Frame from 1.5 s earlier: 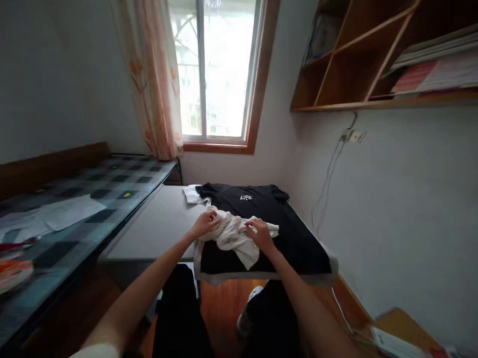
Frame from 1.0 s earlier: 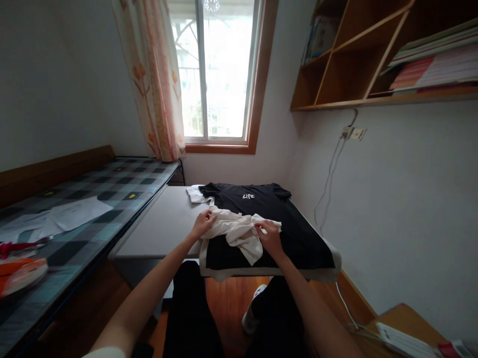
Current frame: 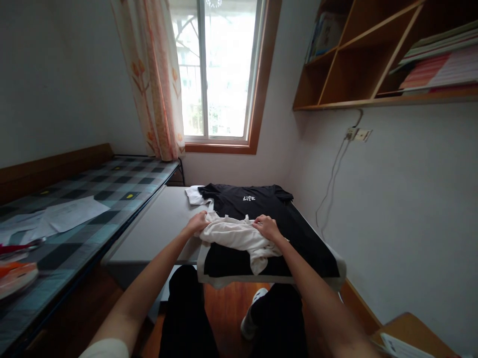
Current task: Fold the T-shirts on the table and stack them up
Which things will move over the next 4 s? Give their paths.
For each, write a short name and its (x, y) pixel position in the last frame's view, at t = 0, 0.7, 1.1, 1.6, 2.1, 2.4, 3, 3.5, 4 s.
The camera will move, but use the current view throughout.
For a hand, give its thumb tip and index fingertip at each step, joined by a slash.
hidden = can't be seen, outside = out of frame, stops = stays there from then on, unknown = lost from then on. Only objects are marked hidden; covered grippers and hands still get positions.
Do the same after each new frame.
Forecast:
plain white T-shirt: (239, 237) (243, 236) (240, 227) (243, 237) (247, 225) (245, 235) (251, 159) (266, 197) (256, 229)
left hand: (213, 224)/(209, 217) (207, 229)/(204, 222) (201, 195)/(200, 198) (205, 226)/(201, 220) (209, 195)/(210, 190) (203, 211)/(208, 209) (212, 144)/(213, 141) (212, 139)/(216, 137) (220, 193)/(215, 193)
right hand: (253, 223)/(254, 225) (277, 224)/(276, 220) (261, 205)/(259, 208) (271, 242)/(273, 236) (277, 226)/(274, 226) (292, 230)/(287, 230) (286, 152)/(290, 148) (303, 156)/(300, 153) (272, 200)/(273, 200)

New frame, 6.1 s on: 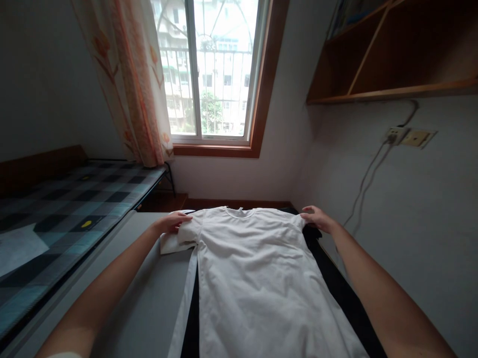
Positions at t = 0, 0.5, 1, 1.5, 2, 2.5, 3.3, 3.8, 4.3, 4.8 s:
plain white T-shirt: (258, 268) (256, 268) (258, 270) (257, 273) (263, 289) (264, 300) (264, 306) (264, 299) (252, 304) (191, 303)
black T-shirt with white lettering: (329, 273) (329, 273) (329, 273) (329, 273) (329, 273) (329, 273) (329, 273) (360, 319) (364, 350) outside
white T-shirt with dark trim: (187, 293) (187, 293) (187, 293) (187, 293) (187, 293) (187, 293) (187, 293) (176, 339) (351, 302) (277, 328)
left hand: (194, 219)/(191, 221) (195, 217)/(196, 216) (184, 215)/(182, 212) (213, 266)/(220, 251) (208, 288)/(203, 290) (216, 336)/(206, 342) outside/(192, 355) (205, 327)/(193, 304) (179, 330)/(184, 292) (97, 306)/(83, 291)
right hand: (300, 213)/(300, 211) (313, 223)/(308, 220) unknown

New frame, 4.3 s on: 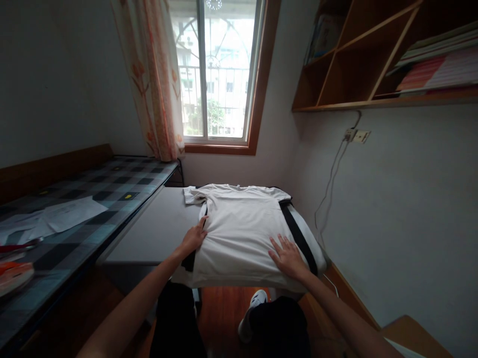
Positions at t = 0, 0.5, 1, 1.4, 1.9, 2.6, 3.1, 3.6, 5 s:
plain white T-shirt: (244, 229) (208, 228) (208, 229) (208, 224) (208, 222) (210, 216) (216, 202) (218, 199) (220, 196)
black T-shirt with white lettering: (299, 237) (249, 257) (252, 252) (244, 252) (236, 254) (224, 247) (219, 227) (220, 224) (219, 213)
white T-shirt with dark trim: (310, 241) (262, 263) (265, 259) (257, 261) (250, 266) (228, 263) (222, 240) (220, 237) (219, 225)
left hand: (205, 231)/(206, 217) (159, 222)/(149, 218) (162, 235)/(158, 228) (166, 219)/(164, 212) (166, 224)/(164, 214) (176, 219)/(170, 212) (187, 200)/(184, 195) (200, 209)/(193, 201) (193, 218)/(192, 208)
right hand: (269, 253)/(270, 239) (241, 227)/(241, 220) (250, 219)/(252, 211) (251, 221)/(253, 213) (252, 220)/(254, 216) (254, 210)/(255, 204) (254, 201)/(257, 196) (255, 202)/(258, 197) (266, 202)/(272, 201)

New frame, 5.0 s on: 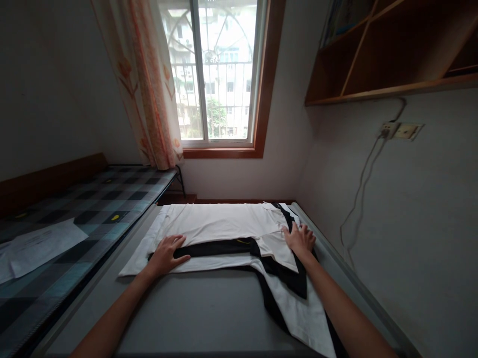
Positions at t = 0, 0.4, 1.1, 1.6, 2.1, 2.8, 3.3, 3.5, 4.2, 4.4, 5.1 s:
plain white T-shirt: (223, 222) (226, 220) (219, 236) (215, 236) (215, 236) (212, 237) (214, 241) (215, 241) (213, 240) (212, 243) (213, 245)
black T-shirt with white lettering: (223, 247) (224, 242) (217, 272) (214, 273) (214, 273) (209, 275) (208, 286) (207, 292) (226, 319) stops
white T-shirt with dark trim: (223, 263) (224, 254) (215, 288) (212, 291) (212, 291) (209, 292) (209, 301) (210, 305) (219, 311) stops
left hand: (188, 255)/(187, 239) (188, 241)/(187, 241) (162, 258)/(166, 257) (183, 240)/(184, 230) (148, 242)/(148, 236) (149, 244)/(140, 253) (144, 249)/(137, 258) (150, 247)/(147, 242) (243, 281)/(247, 268) (250, 283)/(253, 279) (261, 278)/(258, 281)
right hand: (285, 227)/(292, 223) (289, 227)/(292, 225) (289, 251)/(294, 240) (257, 236)/(258, 226) (271, 234)/(272, 227) (286, 235)/(289, 233) (290, 243)/(293, 239) (293, 246)/(291, 237) (285, 258)/(280, 254) (287, 269)/(282, 266) (293, 285)/(291, 288)

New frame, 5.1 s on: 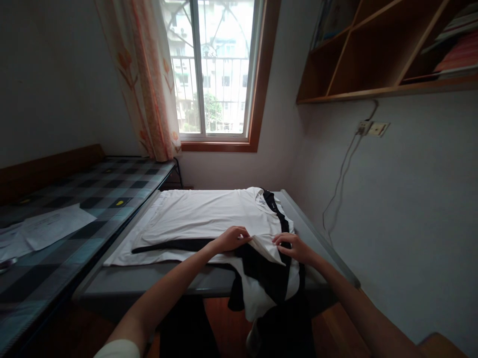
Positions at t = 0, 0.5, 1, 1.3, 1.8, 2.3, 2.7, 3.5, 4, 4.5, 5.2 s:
black T-shirt with white lettering: (187, 245) (187, 245) (187, 245) (187, 245) (187, 245) (187, 245) (187, 245) (218, 254) (220, 264) (221, 257) (221, 257)
white T-shirt with dark trim: (221, 260) (221, 260) (221, 260) (221, 260) (221, 260) (221, 260) (221, 260) (215, 269) (216, 282) (211, 282) (211, 282)
left hand: (253, 239)/(250, 243) (234, 220)/(231, 224) (241, 225)/(241, 218) (238, 224)/(239, 222) (235, 219)/(234, 219) (244, 233)/(245, 223) (180, 223)/(181, 218) (160, 232)/(161, 223) (149, 251)/(150, 245) (135, 264)/(141, 257) (143, 228)/(143, 224)
right hand: (277, 245)/(275, 248) (263, 218)/(264, 221) (253, 209)/(253, 210) (252, 208)/(251, 208) (252, 209)/(252, 207) (255, 226)/(253, 218) (284, 222)/(285, 217) (289, 228)/(291, 229) (293, 236)/(292, 228) (287, 248)/(281, 245) (283, 220)/(279, 220)

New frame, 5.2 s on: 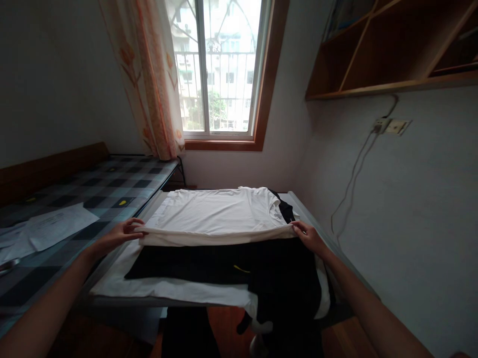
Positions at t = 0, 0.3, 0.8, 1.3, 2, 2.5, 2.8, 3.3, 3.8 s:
left hand: (144, 233)/(144, 227) (157, 213)/(154, 214) (161, 204)/(160, 206) (173, 230)/(177, 221) (162, 229)/(162, 230) (194, 215)/(194, 208) (198, 219)/(199, 210) stops
right hand: (293, 226)/(288, 226) (284, 216)/(281, 217) (281, 215)/(280, 216) (262, 222)/(262, 215) (260, 226)/(261, 216) (261, 227)/(261, 217) (261, 228)/(260, 217) (258, 217)/(259, 214) (258, 183)/(259, 186)

